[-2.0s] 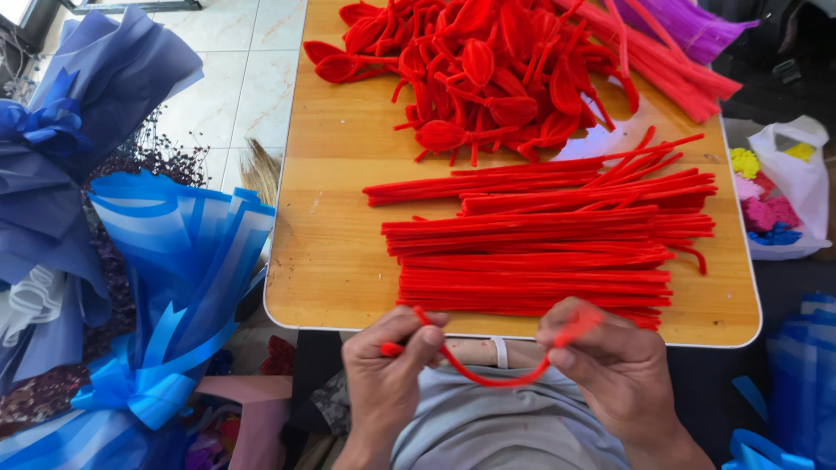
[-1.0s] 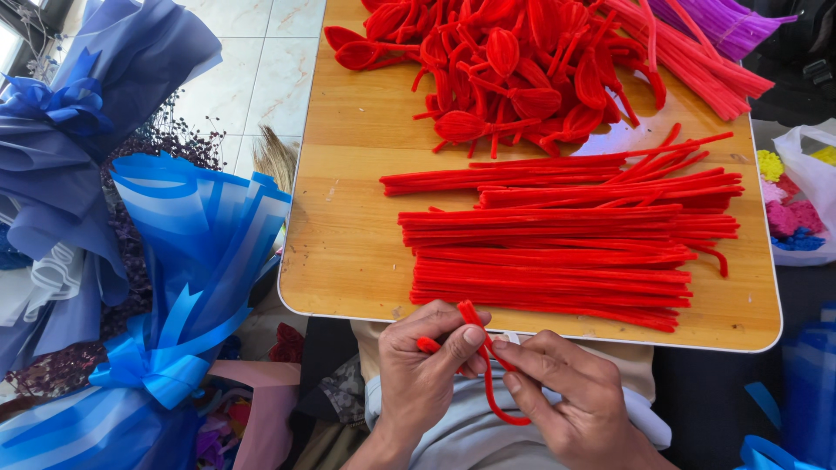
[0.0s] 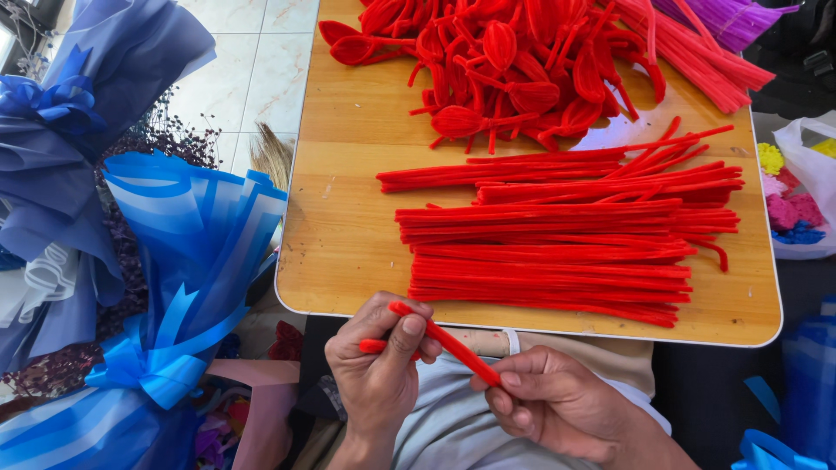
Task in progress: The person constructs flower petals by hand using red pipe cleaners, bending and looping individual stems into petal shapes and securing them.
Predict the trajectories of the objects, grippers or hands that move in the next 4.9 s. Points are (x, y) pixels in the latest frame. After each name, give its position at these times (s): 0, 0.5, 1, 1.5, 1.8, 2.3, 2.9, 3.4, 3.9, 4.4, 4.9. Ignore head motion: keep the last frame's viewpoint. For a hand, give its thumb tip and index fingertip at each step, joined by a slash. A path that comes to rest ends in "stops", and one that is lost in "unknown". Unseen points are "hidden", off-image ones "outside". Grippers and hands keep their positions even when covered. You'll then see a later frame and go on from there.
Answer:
red pipe cleaner: (451, 345) (456, 325) (478, 311) (513, 352) (507, 342) (487, 336) (483, 335) (509, 323) (481, 367) (497, 354) (500, 354)
folded red pipe cleaner: (372, 346) (408, 338) (438, 342) (465, 362) (452, 355) (430, 340) (426, 339) (453, 339) (461, 335) (478, 322) (487, 333)
left hand: (418, 313)/(430, 318) (459, 315)/(465, 304) (496, 335)/(499, 325) (519, 361)/(511, 374) (506, 351)/(507, 362) (477, 318)/(482, 329) (473, 317)/(485, 297) (426, 318)/(478, 272) (476, 315)/(485, 282) (475, 316)/(471, 290) (485, 339)/(499, 319)
right hand: (504, 382)/(476, 389) (508, 370)/(492, 362) (496, 379)/(484, 372) (508, 331)/(512, 338) (537, 327)/(535, 328) (500, 355)/(504, 370) (489, 350)/(493, 382) (518, 338)/(506, 321) (482, 376)/(474, 368) (498, 365)/(498, 360) (503, 365)/(506, 363)

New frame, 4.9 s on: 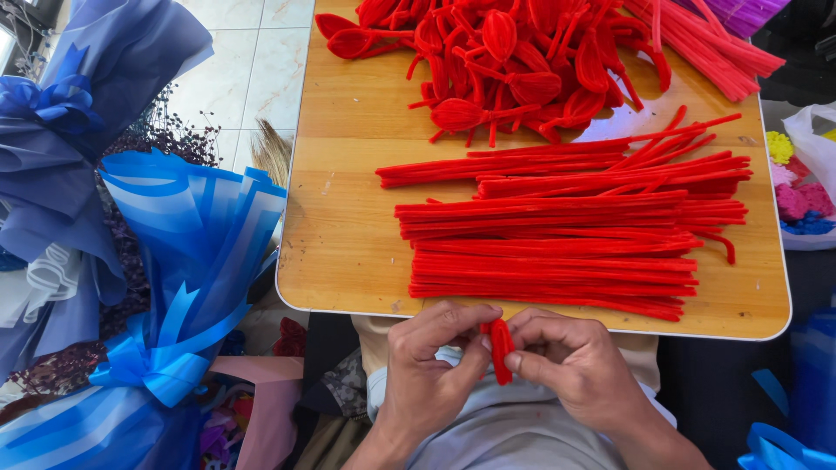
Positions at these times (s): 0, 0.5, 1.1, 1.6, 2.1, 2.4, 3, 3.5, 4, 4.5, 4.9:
red pipe cleaner: (502, 350) (490, 335) (480, 352) (480, 343) (472, 331) (492, 348) (482, 367) (479, 394) (502, 402) (527, 342) (533, 352)
folded red pipe cleaner: (487, 329) (488, 371) (458, 373) (457, 364) (452, 353) (471, 367) (462, 374) (466, 403) (494, 409) hidden hidden
long red pipe cleaner: hidden hidden hidden hidden (498, 300) (449, 340) (490, 337) (505, 355) (526, 347) (542, 329) (550, 336)
left hand: (485, 335)/(500, 315) (482, 334)/(481, 311) (450, 330)/(453, 326) (449, 317)/(448, 314) (440, 301)/(434, 304) (464, 318)/(466, 301) (468, 311)/(484, 316) (495, 343)/(505, 363) (523, 361)/(541, 377) (521, 342)/(532, 371) (528, 348)/(549, 368)
right hand: (505, 361)/(508, 359) (505, 353)/(511, 344) (518, 312)/(516, 310) (570, 249)/(568, 256) (569, 340)/(563, 332) (502, 364)/(491, 368) (516, 350)/(509, 354) (545, 323)/(522, 321) (560, 321)/(537, 331) (583, 307)/(562, 312) (602, 314)/(576, 320)

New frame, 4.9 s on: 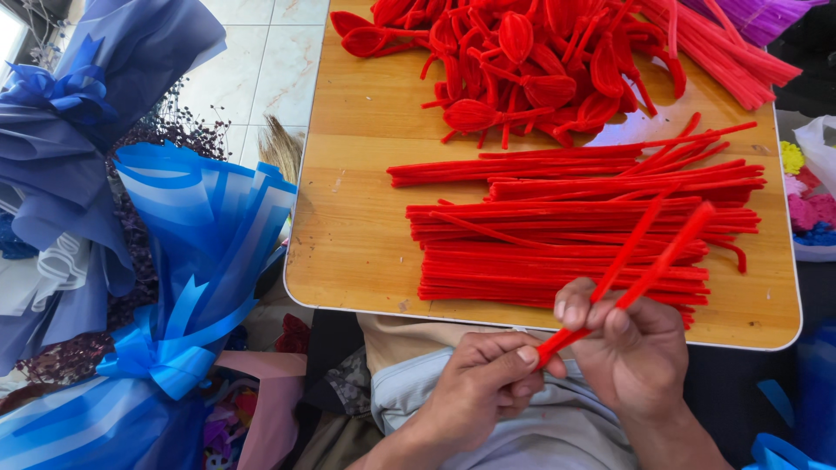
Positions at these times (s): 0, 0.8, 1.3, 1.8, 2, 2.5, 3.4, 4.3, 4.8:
red pipe cleaner: (543, 355) (515, 410) (499, 413) (482, 416) (494, 409) (494, 355) (496, 348) (520, 354) (525, 355)
folded red pipe cleaner: hidden hidden hidden (469, 423) hidden hidden (472, 359) (473, 408) (494, 376)
long red pipe cleaner: (562, 339) (538, 385) (525, 329) (522, 382) (518, 367) (515, 328) (455, 304) (492, 334) (495, 318)
left hand: (539, 351)/(559, 371) (522, 385)/(512, 416) (516, 345)/(513, 344) (515, 389)/(524, 399) (527, 378)/(519, 380) (519, 333)/(516, 332) (470, 314)/(464, 326) (497, 363)/(482, 372) (513, 332)/(511, 342)
right hand: (616, 318)/(590, 324) (541, 397)/(521, 384) (526, 340)/(530, 347) (534, 385)/(510, 378) (526, 369)/(526, 370) (525, 328)/(526, 326) (521, 379)/(518, 367) (525, 361)/(546, 376) (523, 360)/(542, 380)

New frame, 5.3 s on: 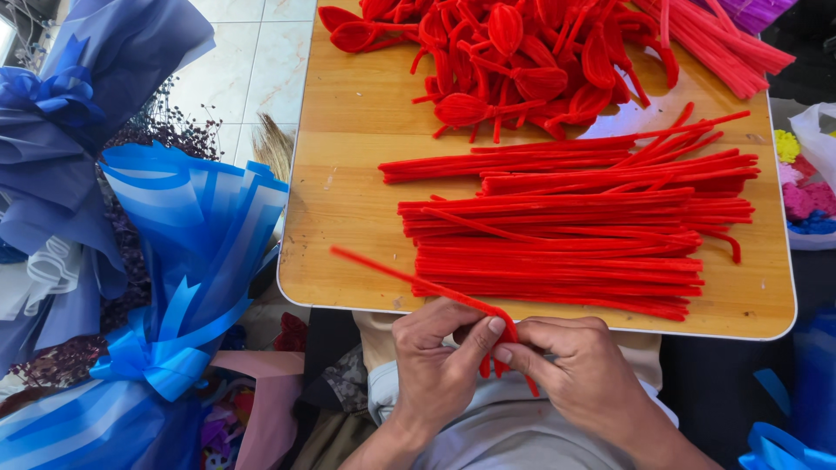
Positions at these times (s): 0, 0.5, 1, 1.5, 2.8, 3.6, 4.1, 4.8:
red pipe cleaner: (509, 350) (507, 335) (520, 337) (524, 366) (509, 338) (518, 345) (522, 332) (500, 338)
folded red pipe cleaner: (490, 363) (498, 356) (509, 341) (519, 371) (504, 342) (518, 345) (522, 332) (500, 343)
long red pipe cleaner: (481, 307) (481, 307) (480, 313) (488, 341) (468, 304) (513, 351) (522, 332) (500, 338)
left hand: (501, 314)/(499, 327) (506, 322)/(502, 326) (491, 341)/(488, 363) (503, 369)/(507, 361) (500, 305)/(493, 334) (509, 357)/(490, 347) (518, 343)/(505, 333) (486, 317)/(490, 337)
right hand: (495, 350)/(511, 368) (508, 339)/(529, 360) (516, 349)/(542, 378) (532, 374)/(561, 400) (506, 347)/(510, 384) (524, 366)/(524, 385) (517, 351)/(527, 385) (520, 338)/(544, 380)

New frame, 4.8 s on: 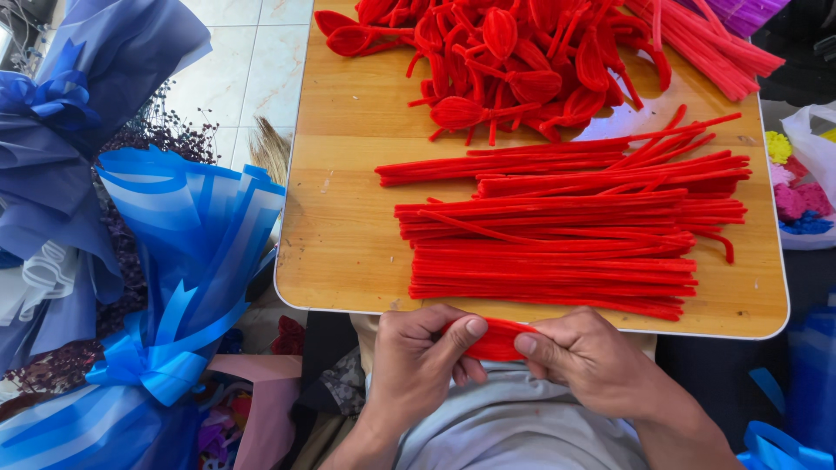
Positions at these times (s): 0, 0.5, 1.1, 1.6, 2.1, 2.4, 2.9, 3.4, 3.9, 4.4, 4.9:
red pipe cleaner: (496, 339) (506, 356) (523, 351) (480, 352) (476, 339) (482, 336) (493, 332) (524, 354) (497, 350) (541, 375) (501, 349)
long red pipe cleaner: (496, 339) (506, 356) (523, 351) (482, 351) (478, 337) (492, 334) (516, 328) (526, 354) (515, 347) (544, 377) (518, 346)
left hand: (483, 319)/(487, 338) (505, 356)/(490, 382) (501, 359)/(484, 374) (502, 353)/(478, 381) (499, 333)/(495, 360) (494, 334)/(477, 366) (483, 331)/(477, 357) (496, 366)/(494, 371) (496, 360)/(495, 353) (519, 382)/(519, 385) (505, 353)/(508, 339)
right hand: (516, 339)/(541, 381) (499, 367)/(528, 385) (508, 368)/(505, 364) (510, 366)/(498, 342) (510, 342)/(506, 329) (512, 335)/(505, 327) (552, 339)/(553, 297) (537, 366)/(537, 357) (515, 362)/(512, 368) (545, 349)/(545, 354) (525, 375)/(524, 372)

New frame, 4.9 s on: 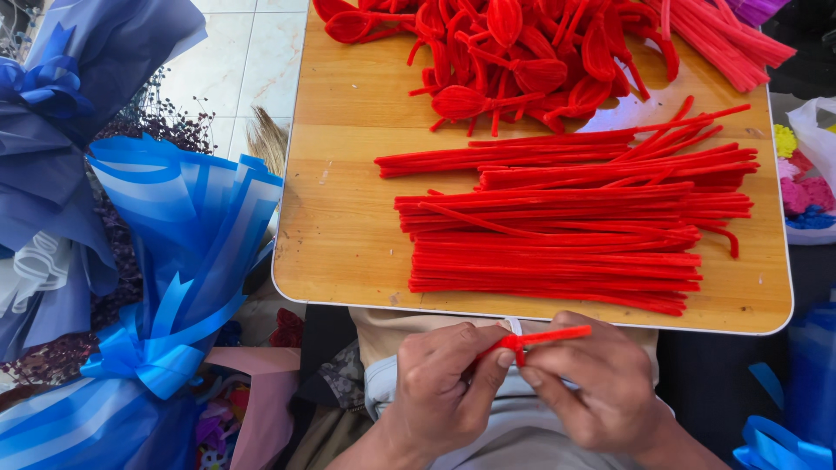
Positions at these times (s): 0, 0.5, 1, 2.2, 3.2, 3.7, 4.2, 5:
red pipe cleaner: (504, 345) (539, 368) (496, 342) (512, 361) (473, 318) (491, 331) (485, 334) (502, 328)
folded red pipe cleaner: hidden hidden hidden hidden (473, 318) (491, 331) (485, 334) (502, 328)
long red pipe cleaner: (521, 342) (541, 368) (516, 337) (512, 361) (494, 334) (501, 352) (501, 346) (510, 359)
left hand: (508, 350)/(511, 335) (523, 373)/(528, 368) (502, 345)/(505, 329) (509, 364)/(512, 368) (480, 330)/(448, 279) (488, 340)/(497, 316) (496, 324)/(484, 345) (493, 344)/(502, 323)
right hand: (528, 372)/(527, 368) (540, 354)/(538, 356) (524, 348)/(524, 342) (523, 362)/(528, 368) (515, 352)/(521, 366) (502, 342)/(494, 364) (484, 361)/(505, 386) (511, 347)/(515, 375)

